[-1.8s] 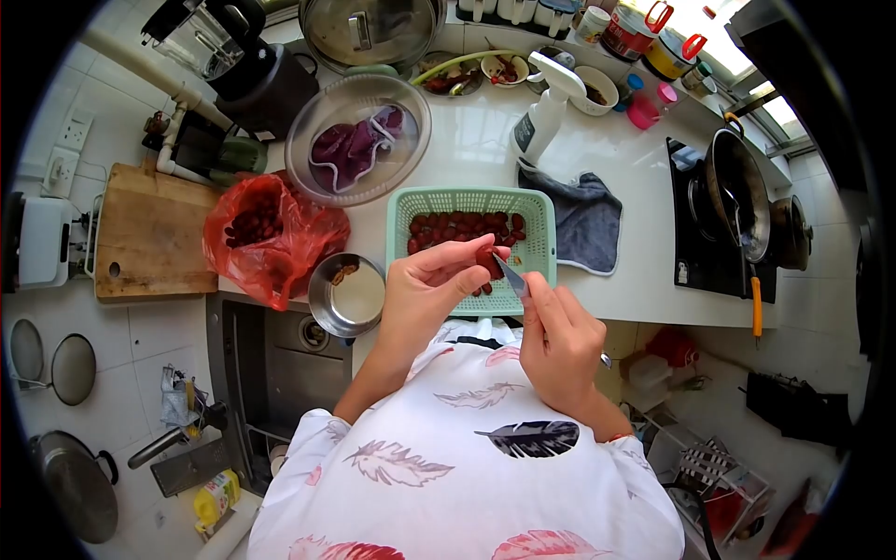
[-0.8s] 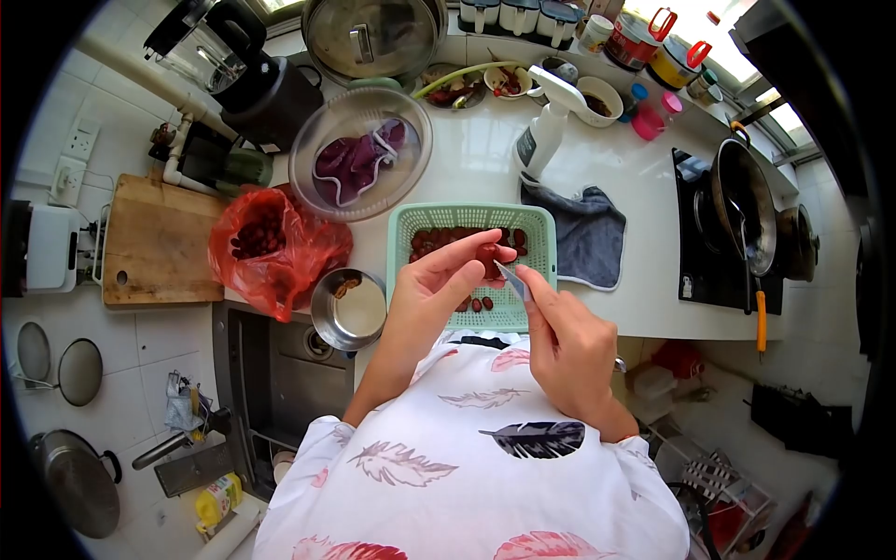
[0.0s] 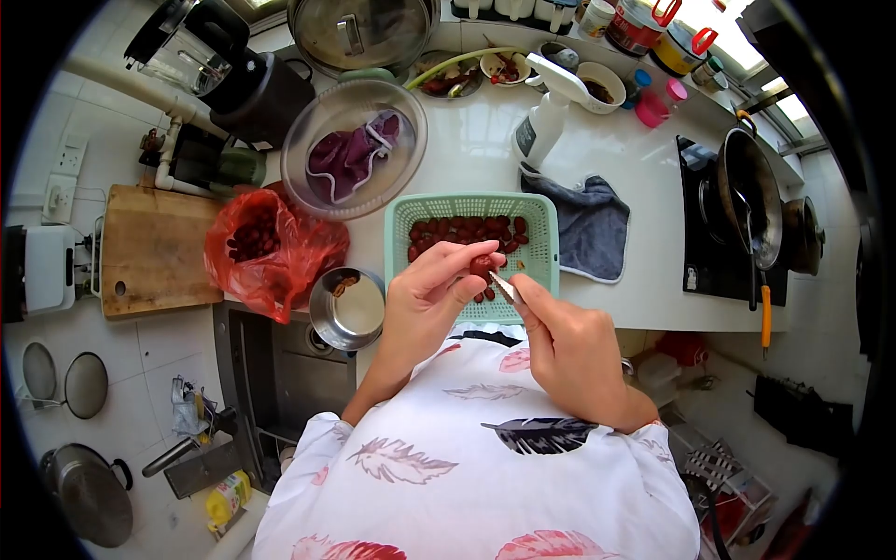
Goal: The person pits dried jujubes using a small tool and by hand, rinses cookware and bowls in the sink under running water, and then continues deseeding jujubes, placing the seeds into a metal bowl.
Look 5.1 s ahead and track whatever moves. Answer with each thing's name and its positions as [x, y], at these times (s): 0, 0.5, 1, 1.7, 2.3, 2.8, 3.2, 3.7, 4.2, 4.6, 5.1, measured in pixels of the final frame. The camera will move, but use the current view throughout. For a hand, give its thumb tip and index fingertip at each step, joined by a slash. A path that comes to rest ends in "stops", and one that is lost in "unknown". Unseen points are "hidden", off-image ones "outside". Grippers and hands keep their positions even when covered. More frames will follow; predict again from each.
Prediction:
small metal pitting knife: [507, 288] [514, 289] [521, 281] [506, 275] [501, 287] [506, 290] [512, 292] [570, 368] [538, 277] [555, 281] [542, 297]
dried red jujube: [482, 267] [488, 267] [457, 240] [480, 263] [485, 272] [494, 270] [503, 271] [477, 256] [498, 262] [500, 281] [506, 298]
left hand: [487, 281]/[492, 241] [492, 278]/[496, 248] [448, 244]/[455, 210] [479, 272]/[484, 235] [483, 276]/[489, 249] [491, 274]/[499, 250] [505, 276]/[506, 248] [470, 270]/[471, 224] [482, 257]/[492, 237] [502, 303]/[477, 291] [500, 317]/[488, 301]
right hand: [527, 310]/[523, 288] [530, 311]/[529, 291] [538, 303]/[532, 287] [516, 293]/[513, 265] [523, 316]/[508, 276] [533, 322]/[521, 275] [537, 325]/[529, 283] [490, 351]/[481, 340] [497, 285]/[505, 256] [512, 300]/[509, 278] [513, 317]/[529, 303]

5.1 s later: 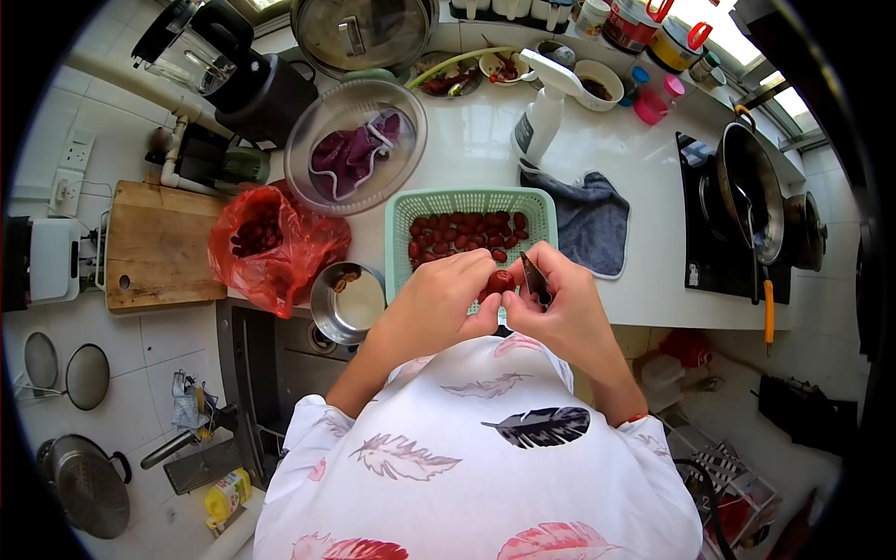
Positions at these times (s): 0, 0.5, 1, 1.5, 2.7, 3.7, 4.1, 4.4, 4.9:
small metal pitting knife: [536, 281] [536, 270] [518, 298] [519, 288] [566, 335] [583, 348] [580, 332] [584, 333] [586, 344]
dried red jujube: [500, 283] [493, 273] [503, 285] [498, 281] [513, 329] [520, 324] [516, 351] [521, 343] [508, 329]
left hand: [495, 302]/[482, 287] [484, 293]/[484, 278] [485, 301]/[494, 292] [489, 297]/[487, 303] [501, 335]/[497, 369] [505, 357]/[487, 373] [501, 371]/[518, 334] [508, 361]/[523, 331] [500, 348]/[499, 319]
right hand: [507, 302]/[523, 288] [495, 288]/[514, 278] [500, 311]/[511, 290] [498, 300]/[508, 291] [516, 349]/[537, 352] [516, 362]/[514, 302] [522, 374]/[516, 332] [523, 351]/[524, 319] [523, 342]/[528, 314]

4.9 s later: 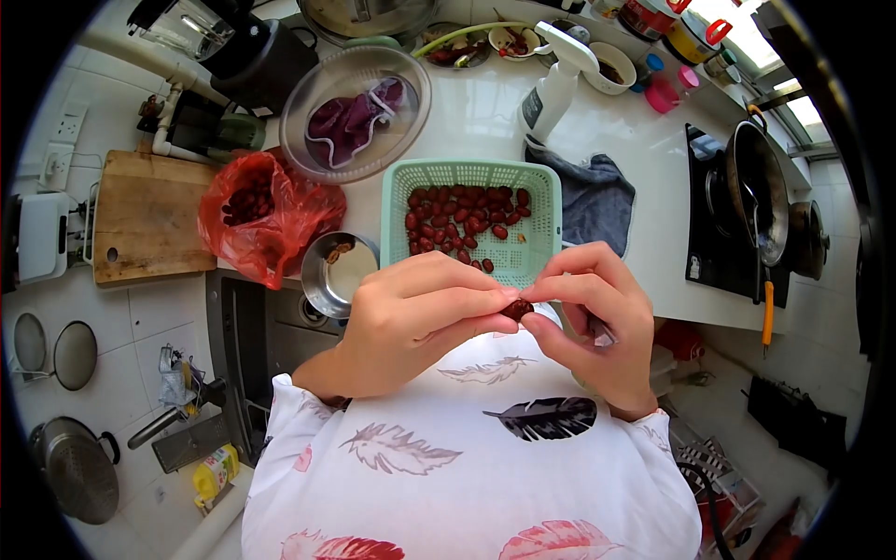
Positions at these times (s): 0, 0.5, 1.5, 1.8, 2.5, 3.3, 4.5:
small metal pitting knife: [599, 330] [575, 326] [565, 295] [573, 296] [521, 308] [539, 266] [536, 252]
dried red jujube: [517, 309] [519, 309] [503, 290] [505, 278] [503, 290] [497, 267] [492, 263]
left hand: [507, 329]/[508, 298] [505, 319]/[507, 292] [490, 299]/[499, 277] [487, 287]/[493, 263] [488, 309]/[484, 292] [480, 274]/[477, 275] [479, 265]/[477, 264]
right hand: [531, 324]/[539, 293] [526, 331]/[537, 297] [513, 304]/[517, 282] [520, 294]/[527, 270] [506, 321]/[514, 291] [504, 276]/[515, 279] [505, 266]/[496, 270]

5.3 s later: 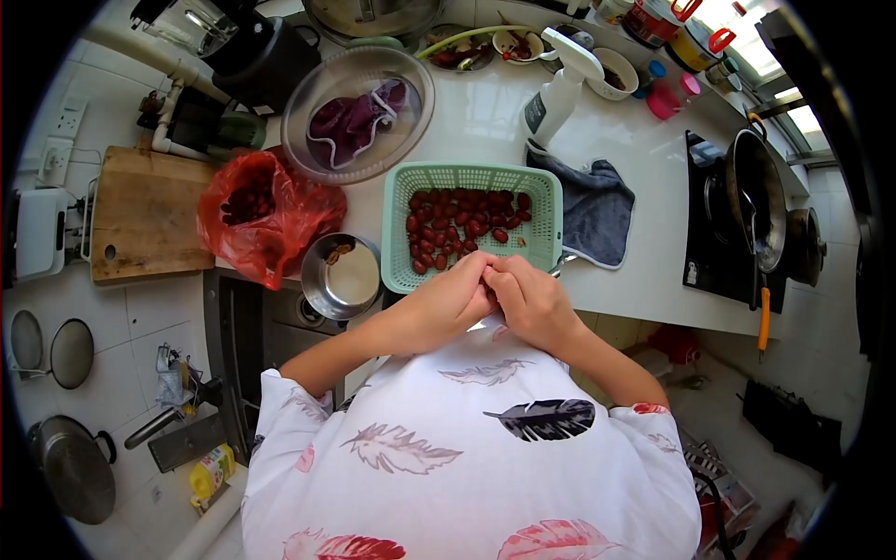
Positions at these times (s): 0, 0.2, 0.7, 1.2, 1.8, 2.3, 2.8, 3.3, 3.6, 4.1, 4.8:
small metal pitting knife: [556, 267] [546, 270] [531, 301] [515, 314] [517, 307] [480, 311] [424, 268] [385, 248] [350, 268] [373, 309] [448, 309]
dried red jujube: [492, 284] [492, 289] [492, 285] [493, 290] [474, 290] [420, 292] [343, 297] [291, 309] [297, 306] [320, 312] [372, 305]
small brown jujube pit: hidden hidden hidden hidden hidden hidden [373, 293] [339, 280] [335, 284] [329, 291] [321, 298]
left hand: [489, 294]/[498, 275] [491, 299]/[496, 278] [467, 299]/[500, 241] [479, 302]/[490, 265] [452, 307]/[463, 270] [414, 302]/[418, 281] [335, 305]/[344, 285] [290, 313]/[286, 290] [292, 314]/[288, 293] [314, 316]/[305, 294] [358, 327]/[358, 295]
right hand: [494, 289]/[494, 275] [493, 290]/[494, 277] [499, 317]/[500, 277] [487, 318]/[497, 291] [486, 310]/[484, 293] [437, 308]/[433, 280] [379, 294]/[379, 279] [349, 277]/[344, 268] [327, 287]/[320, 274] [339, 321]/[328, 297] [386, 315]/[404, 311]

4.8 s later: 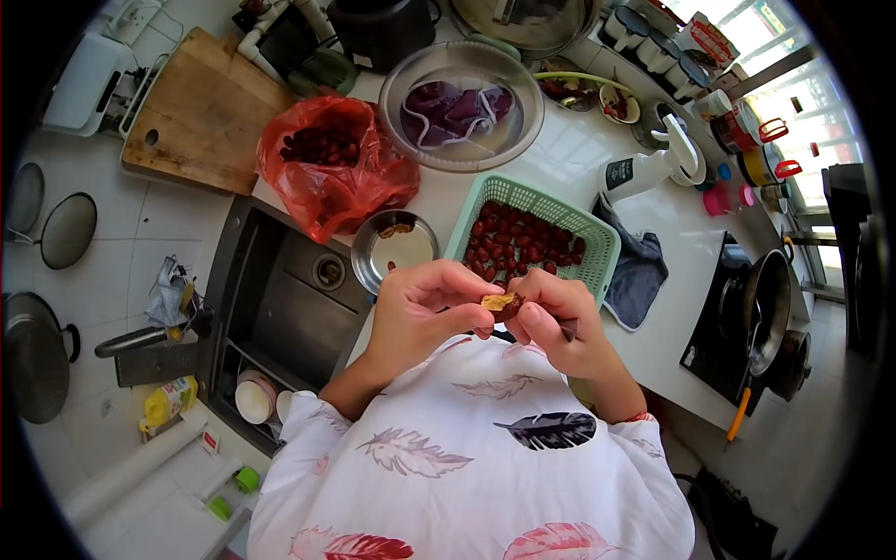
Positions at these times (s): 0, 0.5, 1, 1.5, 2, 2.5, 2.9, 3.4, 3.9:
small metal pitting knife: [567, 330] [557, 358] [596, 377] [593, 384] [586, 377] [586, 384] [570, 381] [560, 375] [572, 346]
dried red jujube: [500, 305] [517, 335] [537, 354] [532, 358] [539, 363] [528, 365] [527, 360] [522, 353] [533, 325]
left hand: [487, 322]/[490, 291] [481, 338]/[498, 321] [502, 359]/[519, 348] [513, 378]/[522, 346] [512, 377]/[533, 353] [507, 378]/[521, 350] [508, 378]/[513, 347] [499, 363]/[507, 343] [521, 347]/[526, 322]
right hand: [510, 318]/[520, 318] [511, 343]/[525, 339] [537, 362]/[523, 355] [536, 365]/[529, 356] [533, 372]/[534, 361] [527, 380]/[520, 357] [523, 375]/[526, 352] [520, 367]/[528, 342] [525, 345]/[536, 326]

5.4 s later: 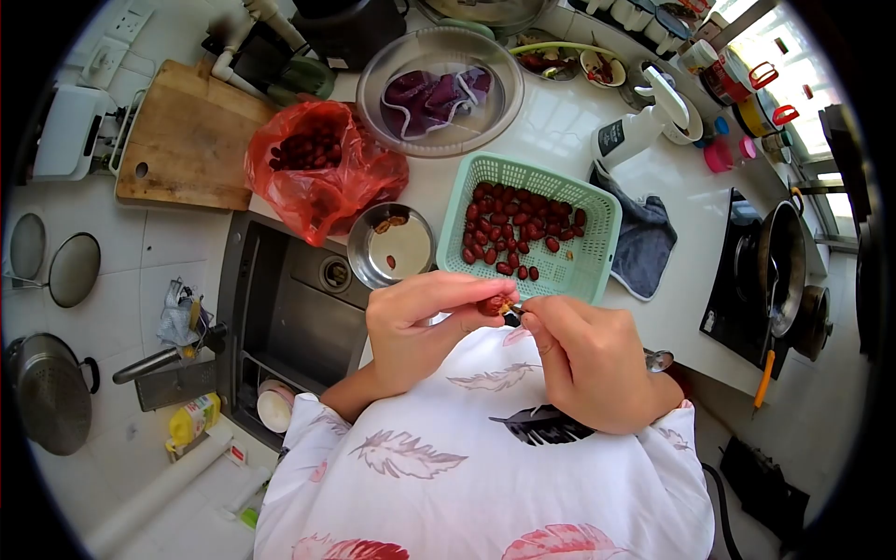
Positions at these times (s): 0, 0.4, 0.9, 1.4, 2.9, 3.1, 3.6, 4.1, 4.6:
small metal pitting knife: [519, 311] [521, 272] [504, 266] [505, 272] [501, 286] [499, 286] [495, 274] [494, 288] [493, 288]
dried red jujube: [494, 305] [499, 264] [491, 259] [496, 268] [474, 279] [472, 282] [471, 269] [478, 280] [476, 279]
left hand: [493, 315]/[499, 281] [488, 279]/[502, 238] [473, 228]/[489, 282] [484, 245]/[498, 288] [484, 249]/[448, 291] [484, 253]/[446, 292] [453, 232]/[474, 269] [467, 240]/[479, 287] [464, 238]/[471, 296]
right hand: [533, 329]/[538, 325] [530, 288]/[539, 279] [533, 277]/[531, 251] [530, 298]/[527, 290] [527, 290]/[517, 283] [525, 292]/[512, 284] [522, 291]/[518, 286] [520, 296]/[512, 296] [506, 296]/[504, 309]

